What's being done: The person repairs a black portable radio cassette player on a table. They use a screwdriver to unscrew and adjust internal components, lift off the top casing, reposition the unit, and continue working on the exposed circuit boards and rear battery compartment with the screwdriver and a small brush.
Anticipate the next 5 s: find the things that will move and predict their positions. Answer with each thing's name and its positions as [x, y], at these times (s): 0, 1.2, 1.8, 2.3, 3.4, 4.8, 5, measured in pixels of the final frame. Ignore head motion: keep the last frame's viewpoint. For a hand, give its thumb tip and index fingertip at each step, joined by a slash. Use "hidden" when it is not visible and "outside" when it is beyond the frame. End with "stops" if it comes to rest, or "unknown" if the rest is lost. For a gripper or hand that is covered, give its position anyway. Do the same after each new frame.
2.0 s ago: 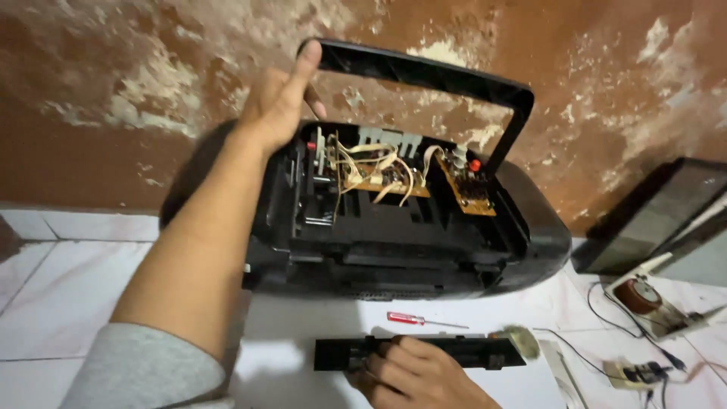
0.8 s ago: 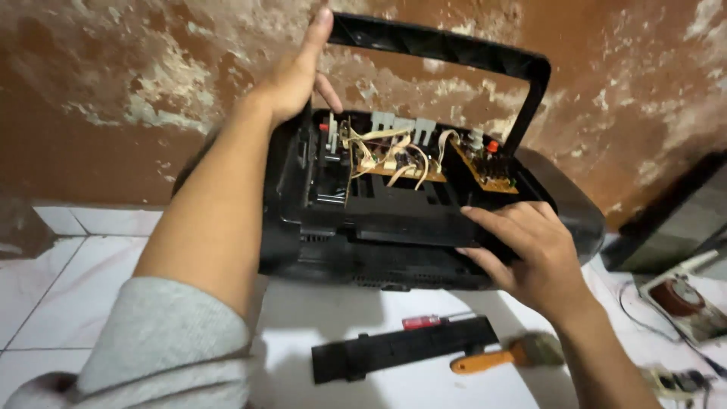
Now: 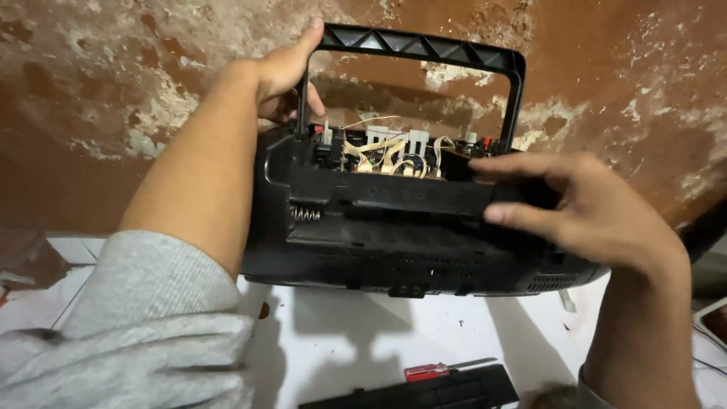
black portable radio cassette player: [398, 210] [396, 215] [384, 212] [375, 219] [388, 220] [389, 242] [391, 241]
red-handled screwdriver: [445, 368] [445, 368] [445, 368] [445, 368] [445, 368] [429, 373] [476, 396]
left hand: [315, 21]/[317, 115] [313, 27]/[314, 113] [308, 25]/[313, 93] [294, 32]/[302, 81] [288, 46]/[296, 93] [339, 154]/[274, 117] [468, 331]/[464, 256]
right hand: [498, 222]/[477, 169] [562, 192]/[547, 160] [593, 217]/[568, 173] [608, 191]/[596, 160] [599, 405]/[643, 352] [434, 396]/[418, 385] outside/[488, 389]

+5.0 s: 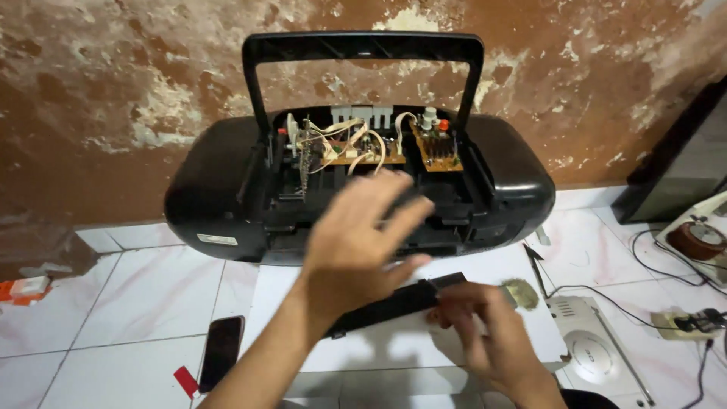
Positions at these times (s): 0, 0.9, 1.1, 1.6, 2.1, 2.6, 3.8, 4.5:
black portable radio cassette player: [359, 187] [372, 181] [369, 181] [365, 173] [365, 174] [364, 173] [347, 179] [346, 179]
red-handled screwdriver: [445, 304] [534, 276] [532, 275] [527, 268] [533, 272] [530, 273] [528, 260] [527, 259]
left hand: [426, 251]/[418, 193] [493, 220]/[448, 183] [490, 221]/[449, 187] [493, 218]/[452, 191] [494, 217]/[450, 196] [495, 216]/[449, 196] [489, 218]/[444, 208] [488, 218]/[449, 204]
right hand: [453, 312]/[452, 296] [531, 292]/[531, 268] [529, 292]/[528, 268] [537, 285]/[525, 265] [542, 286]/[529, 265] [539, 286]/[524, 266] [535, 263]/[516, 248] [534, 273]/[525, 261]

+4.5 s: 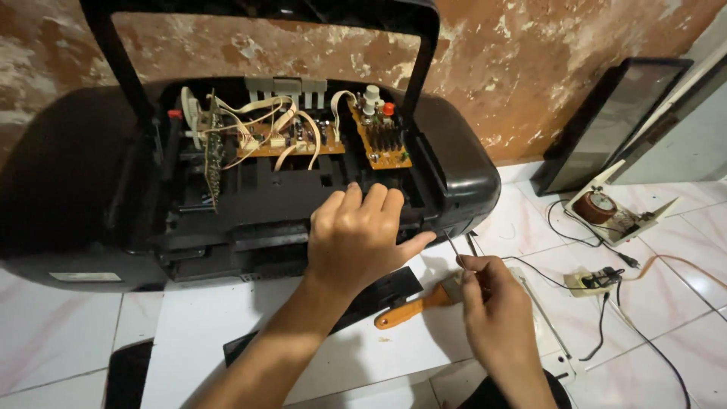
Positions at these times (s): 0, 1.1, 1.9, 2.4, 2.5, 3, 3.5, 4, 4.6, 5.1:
red-handled screwdriver: [463, 267] [466, 255] [459, 254] [467, 268] [464, 265] [470, 263] [462, 253] [461, 261] [476, 265] [482, 270]
left hand: [425, 226]/[383, 216] [423, 231]/[418, 195] [420, 221]/[409, 204] [419, 222]/[410, 200] [418, 222]/[409, 199] [407, 231]/[408, 193] [413, 231]/[406, 192] [424, 238]/[400, 205] [413, 259]/[415, 236] [474, 247]/[479, 256]
right hand: [470, 281]/[460, 266] [466, 275]/[467, 248] [461, 279]/[458, 241] [471, 257]/[448, 236] [467, 256]/[446, 238] [478, 266]/[454, 246] [459, 281]/[462, 236] [470, 257]/[447, 247] [485, 272]/[490, 253] [474, 274]/[497, 258]

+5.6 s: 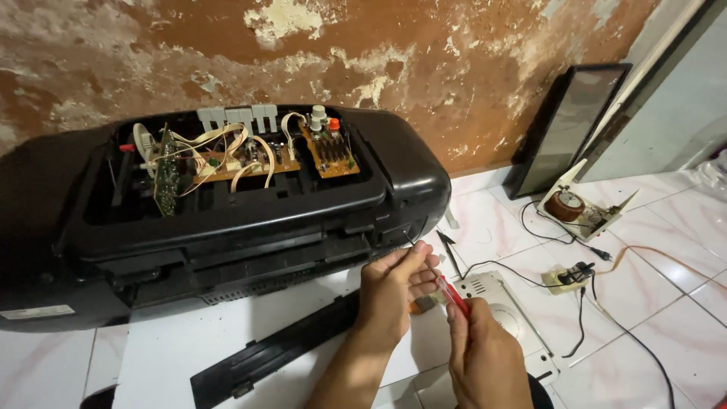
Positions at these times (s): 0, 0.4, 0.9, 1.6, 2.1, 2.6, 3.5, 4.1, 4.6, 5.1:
red-handled screwdriver: [441, 282] [443, 274] [440, 266] [448, 271] [442, 278] [441, 277] [430, 270] [445, 277] [440, 280] [447, 282]
left hand: [421, 248]/[433, 259] [410, 251]/[408, 246] [336, 180]/[316, 217] [332, 182]/[313, 211] [332, 183]/[314, 215] stops
right hand: [453, 314]/[457, 318] [468, 283]/[438, 305] [441, 282]/[451, 284] [445, 280]/[444, 272] [437, 286]/[438, 269] [434, 287]/[439, 266] [451, 272]/[426, 265] [468, 277]/[446, 261] [446, 282]/[440, 312] [471, 273]/[438, 301]

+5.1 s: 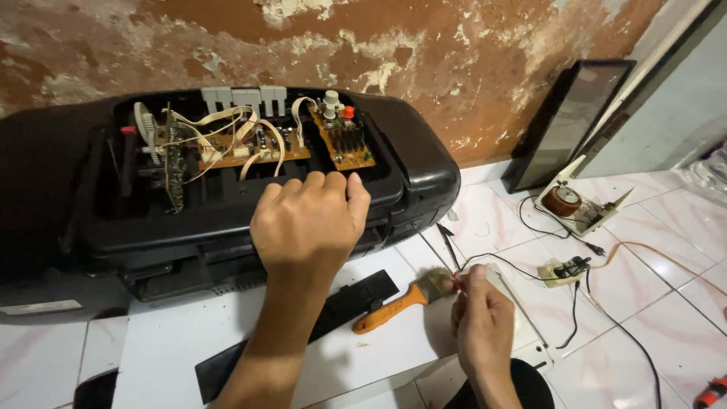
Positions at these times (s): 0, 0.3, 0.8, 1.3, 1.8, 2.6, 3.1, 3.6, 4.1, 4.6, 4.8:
red-handled screwdriver: [452, 275] [444, 274] [448, 273] [456, 276] [449, 279] [450, 278] [447, 281] [447, 251] [435, 255] [439, 256] [435, 243]
right hand: [478, 267]/[442, 294] [448, 282]/[440, 298] [460, 281]/[448, 288] [447, 283]/[459, 270] [449, 290]/[462, 277] [454, 292]/[465, 276] [443, 298]/[447, 269] [432, 256]/[429, 250] [411, 253]/[413, 250] [411, 251]/[409, 239] [414, 226]/[401, 246]

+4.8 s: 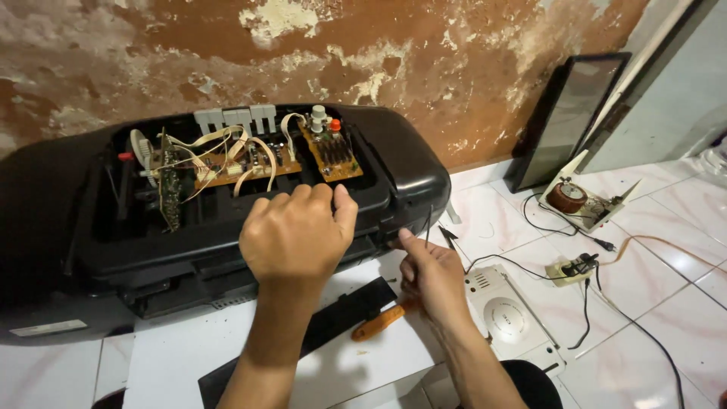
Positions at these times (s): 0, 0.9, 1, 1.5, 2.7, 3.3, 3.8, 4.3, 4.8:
black portable radio cassette player: [218, 219] [214, 221] [213, 224] [220, 229] [217, 249] [202, 239] [210, 218] [209, 202] [205, 206]
red-handled screwdriver: [426, 250] [418, 259] [440, 272] [429, 286] [457, 256] [448, 235] [442, 223] [444, 221] [433, 223]
small black plastic cover: [398, 236] [394, 322] [405, 346] stops
left hand: [336, 194]/[319, 210] [333, 190]/[318, 211] [331, 184]/[313, 216] [329, 182]/[305, 208] [335, 280]/[335, 216] [339, 263]/[339, 217] [323, 214]/[334, 196] [335, 225]/[342, 196] [333, 222]/[344, 195]
right hand: [404, 234]/[394, 255] [413, 242]/[410, 251] [425, 259]/[418, 265] [414, 287]/[408, 289] [452, 231]/[439, 220] [413, 236]/[410, 193] [410, 230]/[420, 178] [409, 230]/[425, 171] [405, 225]/[411, 153]

